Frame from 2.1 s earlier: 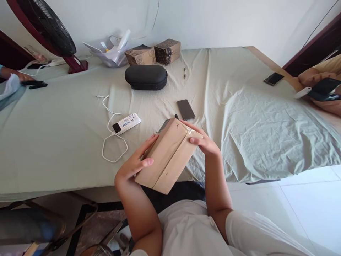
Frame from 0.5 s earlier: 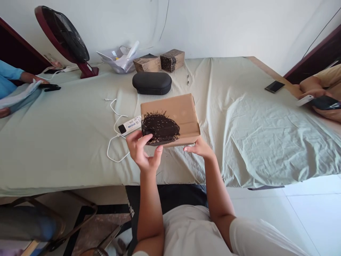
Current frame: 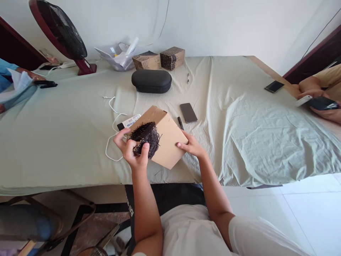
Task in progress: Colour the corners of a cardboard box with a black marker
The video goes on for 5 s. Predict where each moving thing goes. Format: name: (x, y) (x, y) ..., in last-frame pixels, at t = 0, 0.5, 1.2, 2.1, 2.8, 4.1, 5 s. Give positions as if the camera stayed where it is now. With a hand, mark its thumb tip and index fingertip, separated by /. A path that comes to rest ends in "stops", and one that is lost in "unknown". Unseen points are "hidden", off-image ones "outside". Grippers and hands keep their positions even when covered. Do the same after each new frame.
cardboard box with blackened corner: (159, 137) (157, 135) (155, 133) (155, 131) (145, 134) (144, 141) (143, 143)
black marker: (181, 124) (182, 127) (179, 122) (191, 132) (181, 174) (150, 167) (169, 172)
small black marker cap: (179, 119) (179, 120) (176, 120) (182, 126) stops
right hand: (177, 144)/(173, 130) (180, 128)/(183, 124) (182, 124)/(179, 123) (188, 131)/(185, 130) (180, 160)/(172, 149) (146, 154)/(146, 149) (161, 152)/(163, 151)

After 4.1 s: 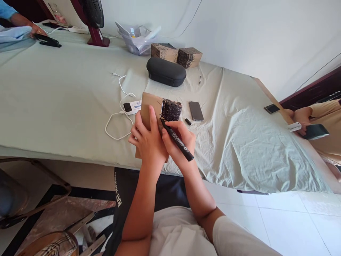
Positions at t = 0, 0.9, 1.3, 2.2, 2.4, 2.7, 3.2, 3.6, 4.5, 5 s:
cardboard box with blackened corner: (158, 121) (158, 122) (155, 125) (152, 125) (148, 121) (151, 115) (150, 115) (150, 114) stops
black marker: (177, 139) (194, 145) (194, 144) (205, 145) (202, 136) (197, 134) (189, 121) (183, 116) (186, 110) (181, 115)
small black marker cap: (188, 122) (188, 122) (188, 122) (188, 122) (188, 122) (188, 122) (186, 117) (181, 110) (188, 105) (184, 105)
left hand: (160, 128)/(149, 108) (180, 133)/(146, 110) (172, 138)/(145, 111) (153, 148)/(126, 113) (152, 140)/(125, 113) (149, 132)/(137, 115) (147, 134)/(136, 118) (147, 133)/(138, 120) (150, 132)/(143, 125) (149, 133)/(142, 123)
right hand: (163, 131)/(164, 126) (180, 133)/(182, 132) (181, 133)/(184, 132) (198, 134)/(199, 129) (207, 131)/(202, 124) (196, 136)/(195, 131) (192, 126)/(189, 122) (186, 119)/(184, 116) (188, 109)/(182, 110) (189, 107)/(187, 116)

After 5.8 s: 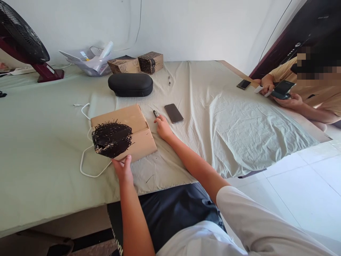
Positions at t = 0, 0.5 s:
right hand: (161, 126)/(153, 123) (170, 119)/(177, 110)

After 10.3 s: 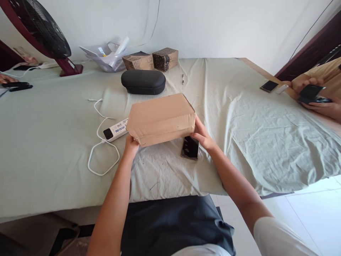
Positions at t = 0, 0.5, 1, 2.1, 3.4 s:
cardboard box with blackened corner: (161, 119) (156, 117) (176, 121) (169, 123) (159, 121)
left hand: (142, 134)/(142, 135) (131, 137)/(141, 130) (158, 147)/(150, 129) (139, 134)/(136, 121) (142, 136)/(136, 133)
right hand: (191, 134)/(189, 109) (182, 140)/(190, 109) unknown

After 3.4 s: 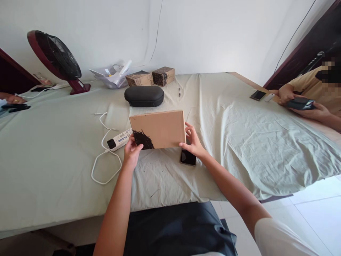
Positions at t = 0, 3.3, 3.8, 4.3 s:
cardboard box with blackened corner: (158, 130) (158, 140) (155, 136) (152, 140)
right hand: (179, 144)/(185, 134) (181, 150)/(177, 126) (184, 132)/(181, 127) (172, 139)/(184, 123)

